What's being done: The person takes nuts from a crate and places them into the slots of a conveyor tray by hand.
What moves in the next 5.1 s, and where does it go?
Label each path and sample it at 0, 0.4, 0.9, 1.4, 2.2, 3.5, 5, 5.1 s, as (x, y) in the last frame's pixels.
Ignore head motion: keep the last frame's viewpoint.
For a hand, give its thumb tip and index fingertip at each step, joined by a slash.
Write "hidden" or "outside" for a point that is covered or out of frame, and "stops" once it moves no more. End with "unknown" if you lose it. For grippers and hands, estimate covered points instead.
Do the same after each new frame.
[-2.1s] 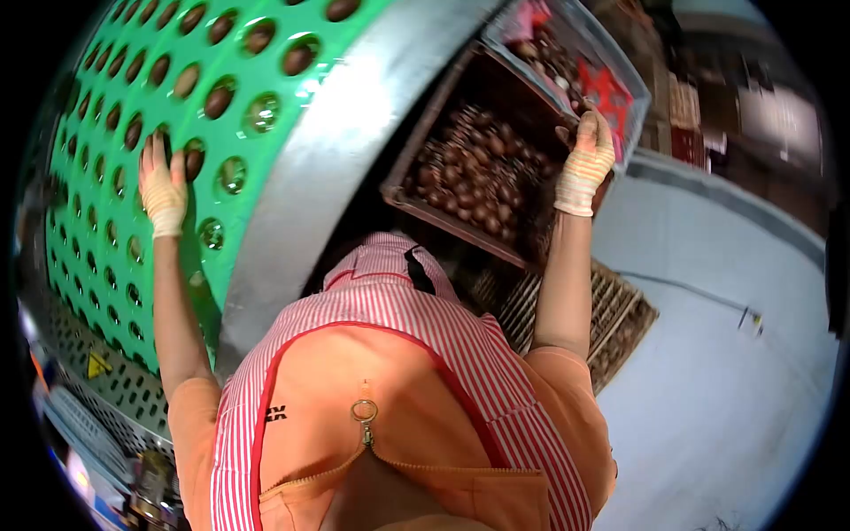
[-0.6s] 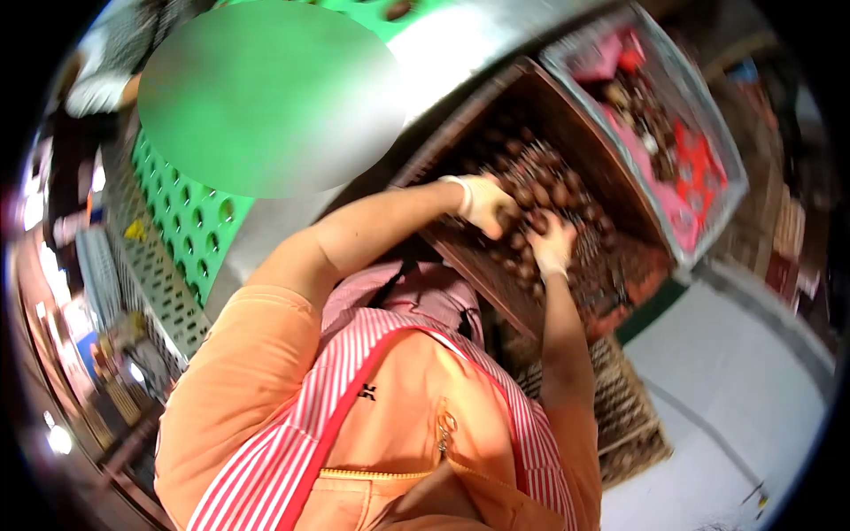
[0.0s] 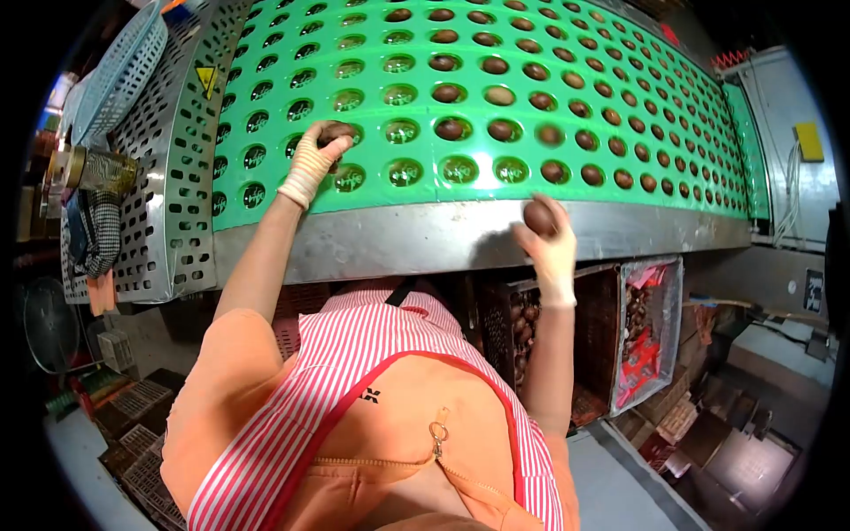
handful of brown nuts: (336, 134) (335, 104) (348, 64) (349, 66) hidden hidden hidden hidden
handful of brown nuts: (539, 216) (429, 96) (398, 62) hidden hidden hidden hidden hidden
handful of brown nuts: hidden hidden hidden hidden hidden (539, 328) (348, 200) (353, 183)
handful of brown nuts: hidden hidden hidden hidden hidden (551, 348) (530, 340) (547, 337)
left hand: (351, 139)/(345, 127) (347, 114)/(334, 91) (357, 70)/(360, 58) (346, 81)/(357, 68) (426, 62)/(426, 38) (526, 336)/(544, 326) (364, 205)/(361, 185) (369, 187)/(363, 178)
right hand: (519, 227)/(532, 197) (416, 125)/(408, 101) (396, 71)/(388, 60) (492, 166)/(495, 148) (556, 401)/(560, 400) (547, 337)/(555, 347) (521, 338)/(530, 333) (538, 337)/(553, 332)

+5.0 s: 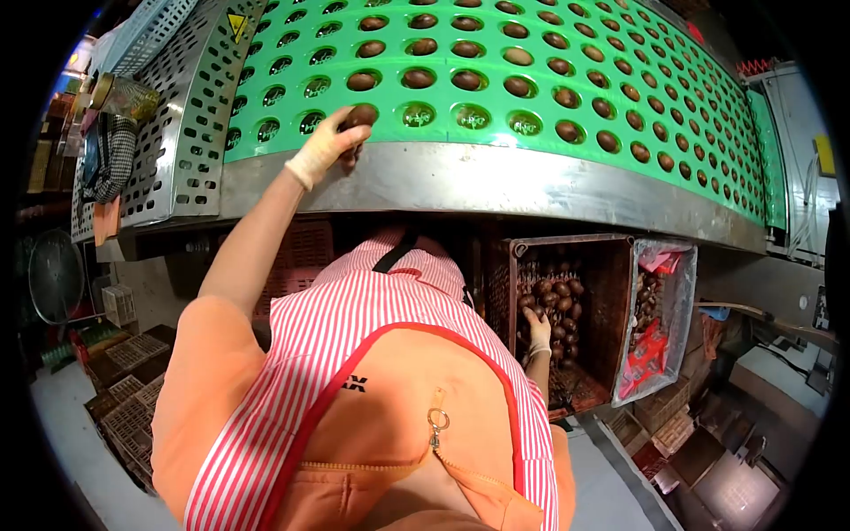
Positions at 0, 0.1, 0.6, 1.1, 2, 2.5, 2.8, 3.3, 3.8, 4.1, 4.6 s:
handful of brown nuts: (356, 127) (363, 114) (288, 119) (265, 100) (359, 115) hidden hidden hidden hidden hidden hidden
handful of brown nuts: (534, 312) (552, 311) (426, 118) (497, 102) (410, 113) hidden hidden hidden hidden hidden hidden
handful of brown nuts: hidden hidden hidden hidden hidden hidden hidden (564, 291) (565, 283) (602, 297) (252, 117)
handful of brown nuts: hidden hidden hidden hidden hidden hidden hidden (558, 336) (552, 321) (557, 324) (589, 254)
left hand: (370, 129)/(371, 117) (378, 116)/(374, 113) (299, 115)/(290, 106) (257, 80)/(275, 89) (359, 129)/(363, 111) (308, 91)/(319, 74) (492, 152)/(501, 124) (546, 310)/(566, 300) (551, 303)/(564, 295) (612, 309)/(615, 298) (258, 112)/(265, 102)
right hand: (525, 307)/(535, 306) (543, 308)/(560, 308) (406, 146)/(420, 113) (487, 124)/(488, 93) (404, 120)/(405, 100) (509, 252)/(522, 242) (559, 358)/(562, 358) (561, 326)/(563, 338) (545, 311)/(560, 318) (562, 320)/(561, 321) (622, 262)/(609, 228)

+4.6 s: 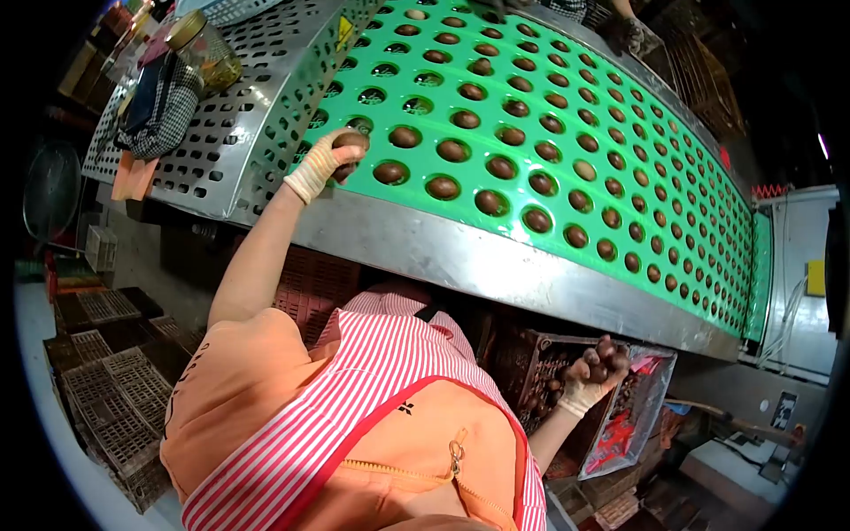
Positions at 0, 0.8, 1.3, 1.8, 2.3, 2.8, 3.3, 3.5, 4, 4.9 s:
handful of brown nuts: (348, 150) (345, 125) (354, 90) (365, 96) (361, 86) (352, 95) hidden hidden hidden hidden
handful of brown nuts: (603, 361) (427, 92) (410, 55) (378, 99) hidden hidden hidden hidden hidden hidden
handful of brown nuts: hidden hidden hidden hidden hidden hidden hidden hidden (571, 369) (547, 352)
left hand: (362, 150)/(364, 137) (354, 125)/(345, 117) (355, 88)/(357, 81) (373, 108)/(358, 84) (358, 94)/(369, 82) (357, 109)/(353, 100) (371, 149)/(371, 123) (380, 135)/(371, 110) (563, 375)/(576, 362) (538, 363)/(550, 351)
right hand: (626, 372)/(623, 344) (422, 110)/(422, 88) (397, 60)/(399, 51) (372, 90)/(378, 80) (452, 129)/(447, 130) (547, 261)/(545, 254) (533, 326)/(535, 318) (543, 375)/(548, 368) (550, 395)/(555, 406) (538, 386)/(552, 381)

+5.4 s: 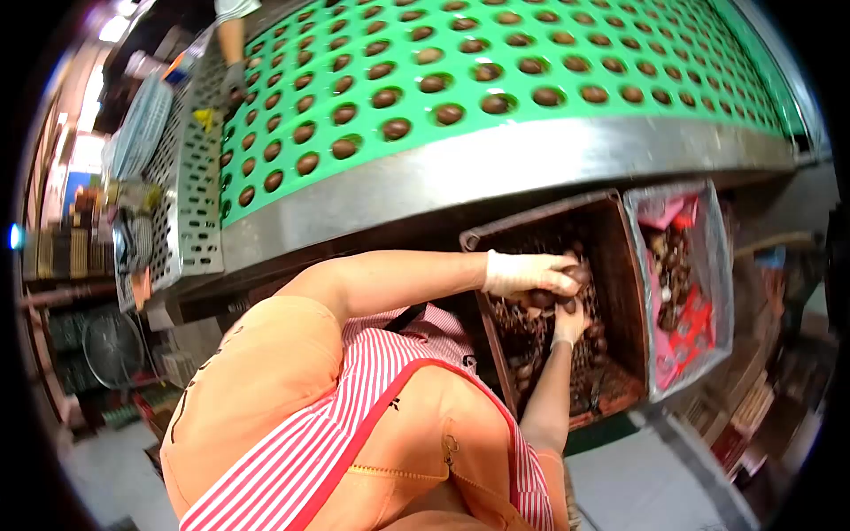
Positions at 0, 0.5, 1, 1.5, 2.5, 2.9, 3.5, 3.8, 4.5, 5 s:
handful of brown nuts: (564, 281) (320, 220) (246, 192) (250, 193) (260, 193) (248, 185) (302, 162) (309, 110) (335, 132) hidden
handful of brown nuts: (572, 308) (579, 311) (438, 126) (432, 124) (426, 128) (422, 128) (344, 121) (373, 125) hidden hidden
left hand: (575, 291)/(578, 286) (306, 206)/(331, 210) (225, 185)/(254, 172) (230, 190)/(255, 176) (241, 187)/(259, 177) (242, 178)/(253, 167) (311, 169)/(308, 147) (312, 114)/(314, 106) (334, 143)/(342, 132) (344, 78)/(349, 69)
right hand: (557, 299)/(572, 297) (603, 310)/(593, 290) (466, 116)/(446, 102) (449, 112)/(439, 107) (449, 110)/(434, 104) (431, 103)/(424, 104) (332, 140)/(341, 116) (358, 123)/(370, 116) (372, 100)/(369, 89) (395, 175)/(402, 161)

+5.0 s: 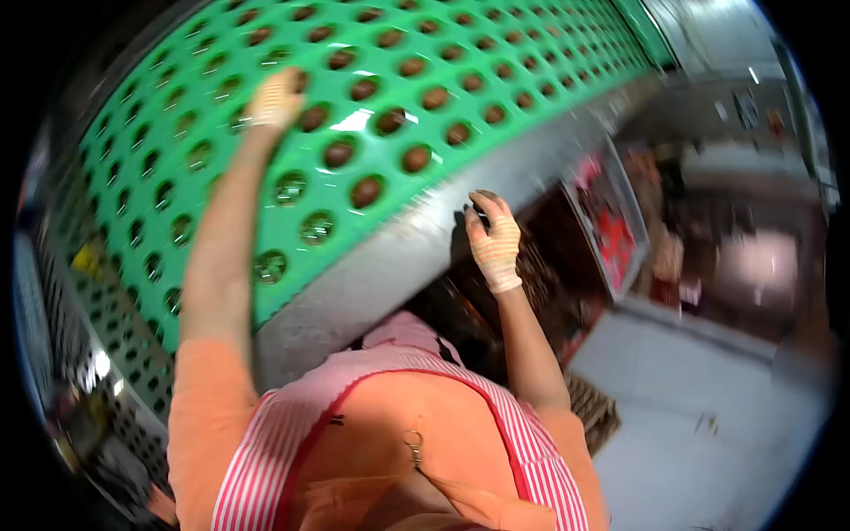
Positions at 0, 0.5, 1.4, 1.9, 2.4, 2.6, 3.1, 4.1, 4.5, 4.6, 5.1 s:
handful of brown nuts: hidden hidden (543, 223) (542, 228) (572, 237) (376, 224) (248, 153) hidden hidden hidden hidden
handful of brown nuts: hidden hidden (577, 268) (560, 256) (585, 258) (589, 224) (356, 110) hidden hidden hidden hidden
left hand: (298, 90)/(299, 76) (343, 49)/(338, 29) (537, 244)/(548, 233) (542, 250)/(546, 233) (574, 266)/(574, 226) (413, 243)/(387, 199) (266, 172)/(252, 135) (302, 114)/(293, 81) (332, 123)/(322, 92) (369, 109)/(348, 80) (530, 267)/(538, 273)
right hand: (474, 210)/(476, 194) (562, 258)/(564, 249) (572, 259)/(578, 268) (552, 254)/(560, 249) (601, 247)/(586, 241) (589, 221)/(583, 201) (358, 138)/(332, 118) (399, 165)/(391, 145) (558, 251)/(560, 240) (578, 271)/(575, 267) (535, 287)/(537, 273)

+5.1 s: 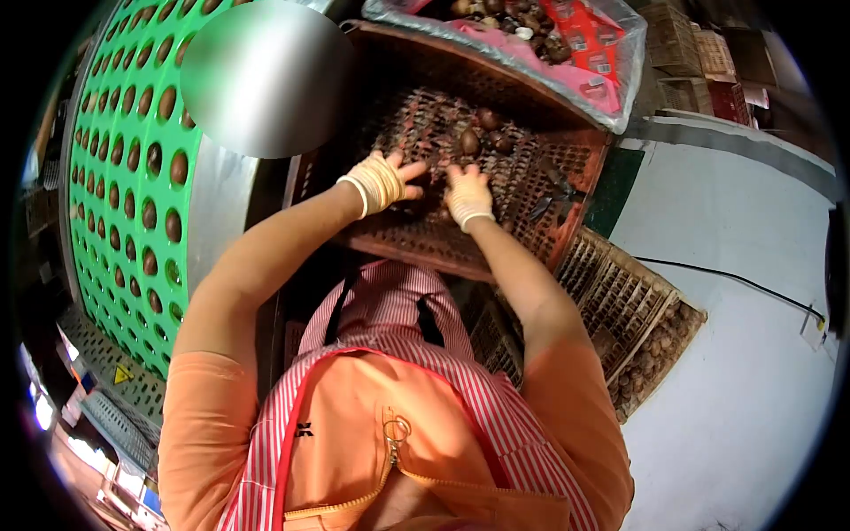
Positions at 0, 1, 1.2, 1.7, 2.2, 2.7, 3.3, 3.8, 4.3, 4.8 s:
handful of brown nuts: (405, 183) (377, 170) (392, 160) (253, 248) (165, 375) (148, 360) (130, 350) hidden hidden hidden
handful of brown nuts: (464, 182) (492, 161) (490, 162) outside (154, 361) (135, 326) hidden hidden hidden hidden
handful of brown nuts: hidden hidden hidden hidden hidden hidden hidden hidden (505, 139) (482, 127)
left hand: (388, 194)/(418, 189) (366, 182)/(384, 178) (383, 172)/(394, 159) (248, 279)/(268, 200) (169, 368)/(161, 365) (152, 358)/(145, 358) (130, 344)/(124, 345) (155, 323)/(140, 325) (148, 262)/(129, 254) (341, 201)/(361, 177)
right hand: (455, 192)/(453, 170) (483, 174)/(488, 146) (470, 158)/(483, 144) unknown

